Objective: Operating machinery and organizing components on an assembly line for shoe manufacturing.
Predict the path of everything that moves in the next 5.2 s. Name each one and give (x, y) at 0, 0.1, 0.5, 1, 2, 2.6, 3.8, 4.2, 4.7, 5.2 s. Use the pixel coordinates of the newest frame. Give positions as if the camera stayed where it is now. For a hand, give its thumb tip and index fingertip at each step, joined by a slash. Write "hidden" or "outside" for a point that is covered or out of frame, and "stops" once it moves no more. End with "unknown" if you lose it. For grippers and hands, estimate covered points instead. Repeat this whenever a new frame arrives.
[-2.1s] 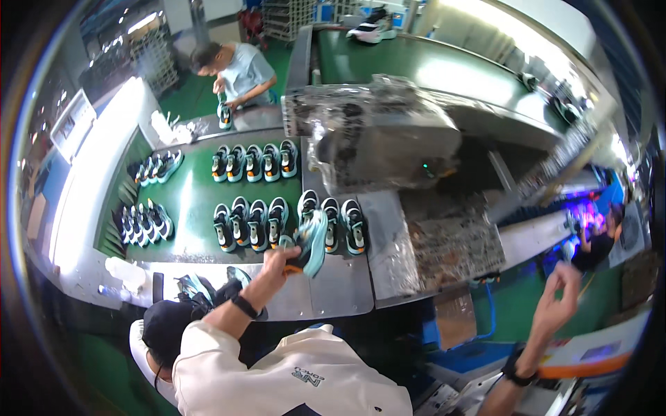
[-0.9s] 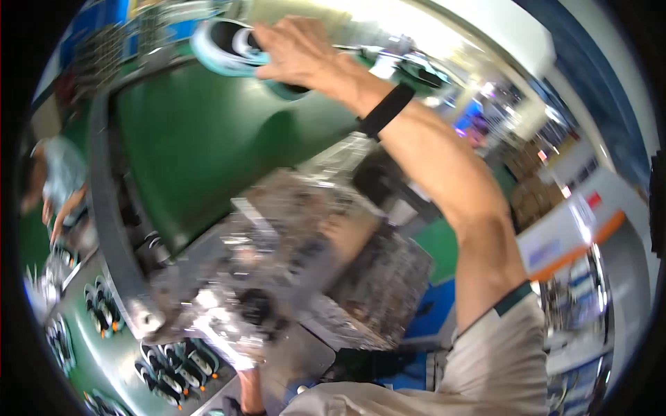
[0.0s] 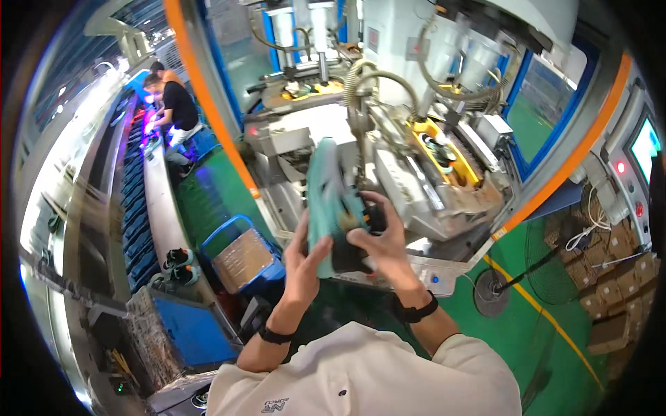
teal and black sneaker: (337, 211) (394, 198) (487, 219) (451, 145) (379, 149) hidden hidden hidden hidden hidden
teal and black sneaker: (437, 151) (437, 151) (401, 147) (386, 154) (265, 362) outside hidden hidden hidden hidden
teal and black sneaker: hidden hidden hidden hidden hidden hidden hidden hidden (255, 259) (469, 207)
left hand: (323, 238)/(318, 212) (371, 209)/(366, 193) (409, 161)/(389, 152) (382, 167)/(383, 169) (295, 372)/(284, 370) outside outside (144, 404)/(143, 371) (259, 269)/(265, 244) (410, 163)/(395, 160)
right hand: (348, 235)/(364, 197) (404, 215)/(417, 192) (494, 229)/(507, 214) (459, 139)/(465, 133) (333, 254)/(328, 251) (86, 299)/(81, 300) unknown

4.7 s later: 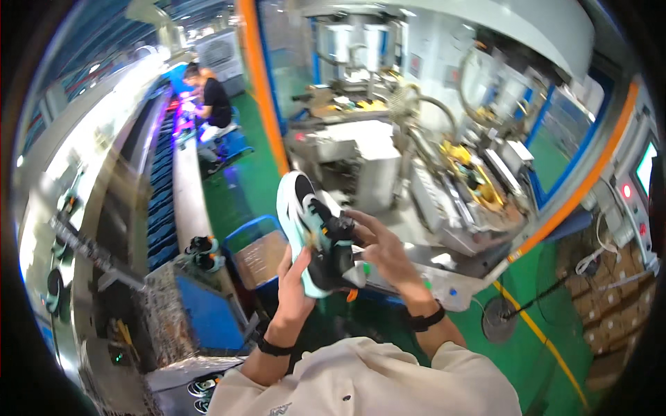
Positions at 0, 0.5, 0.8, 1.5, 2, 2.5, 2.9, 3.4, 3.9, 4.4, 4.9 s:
teal and black sneaker: (315, 235) (489, 221) (512, 234) (418, 169) (418, 168) hidden hidden hidden hidden hidden hidden
teal and black sneaker: (473, 179) (473, 179) (433, 130) (313, 231) (282, 299) outside outside outside hidden hidden hidden
teal and black sneaker: hidden hidden hidden hidden hidden hidden hidden hidden (51, 316) (245, 272) (454, 218)
left hand: (308, 250)/(314, 230) (439, 181)/(425, 177) (425, 177)/(411, 168) (301, 258)/(298, 243) (297, 326)/(295, 323) (251, 413)/(253, 412) outside outside (184, 392)/(196, 389) (218, 289)/(254, 277) (444, 209)/(433, 190)
right hand: (367, 249)/(350, 213) (494, 234)/(504, 222) (519, 241)/(529, 232) (419, 163)/(427, 158) (359, 253)/(356, 249) (281, 226)/(280, 222) (69, 264)/(62, 254) (59, 287)/(57, 275) (66, 293)/(40, 282) (281, 251)/(251, 213) (467, 232)/(476, 218)

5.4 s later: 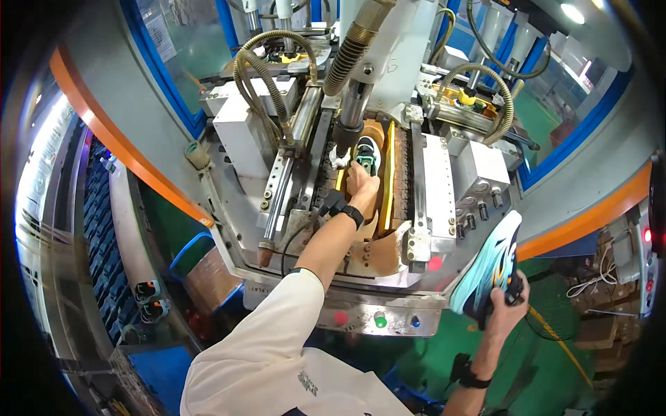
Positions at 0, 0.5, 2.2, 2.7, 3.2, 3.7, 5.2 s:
teal and black sneaker: (491, 268) (366, 169) hidden hidden hidden hidden hidden
teal and black sneaker: (365, 158) (286, 257) outside outside hidden hidden hidden
teal and black sneaker: hidden hidden hidden hidden hidden (193, 363) (363, 174)
left hand: (369, 178)/(351, 164) (267, 292)/(269, 272) outside outside outside (215, 389)/(202, 355) (232, 329)/(234, 306)
right hand: (498, 291)/(517, 272) (367, 151)/(381, 144) unknown

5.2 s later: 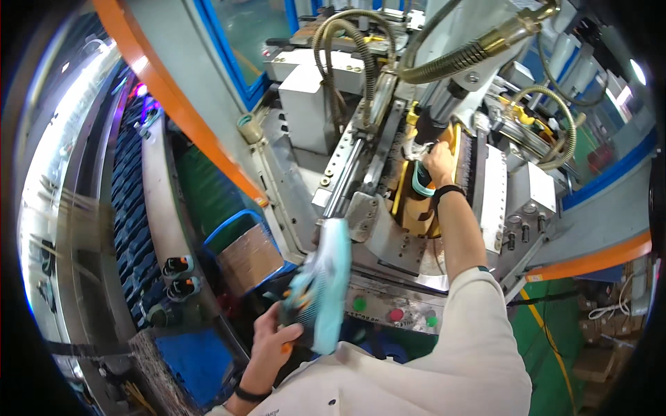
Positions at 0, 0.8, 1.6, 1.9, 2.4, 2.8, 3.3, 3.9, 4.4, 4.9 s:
teal and black sneaker: (317, 288) outside outside outside stops
teal and black sneaker: hidden hidden hidden hidden hidden hidden hidden (450, 292) (527, 273) (427, 168)
teal and black sneaker: hidden hidden hidden hidden hidden hidden hidden (462, 190) (424, 156) (341, 262)
left hand: (300, 327)/(299, 300) outside/(282, 412) outside outside outside outside outside (398, 267)/(392, 237) (424, 170)/(409, 160) (319, 298)/(314, 273)
right hand: (431, 153)/(440, 147) (342, 275)/(336, 271) unknown

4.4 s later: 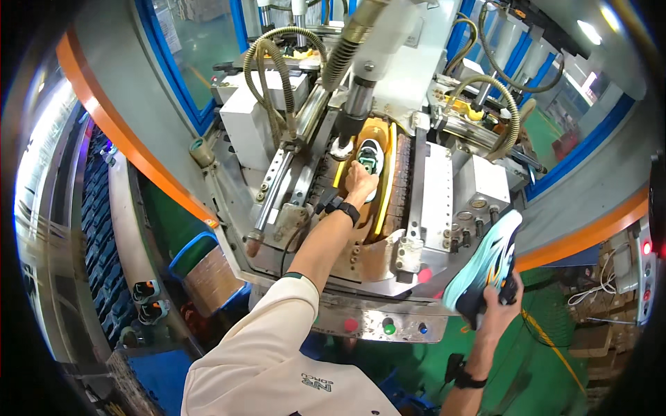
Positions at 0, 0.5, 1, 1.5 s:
teal and black sneaker: (487, 270) (373, 175) (358, 189) hidden
teal and black sneaker: (368, 163) (266, 270) (205, 377) outside
left hand: (371, 177)/(357, 169) (261, 309)/(259, 285) (243, 392)/(230, 383) outside
right hand: (490, 284)/(509, 266) (381, 158)/(393, 154) (313, 252)/(310, 244) (271, 280)/(268, 275)

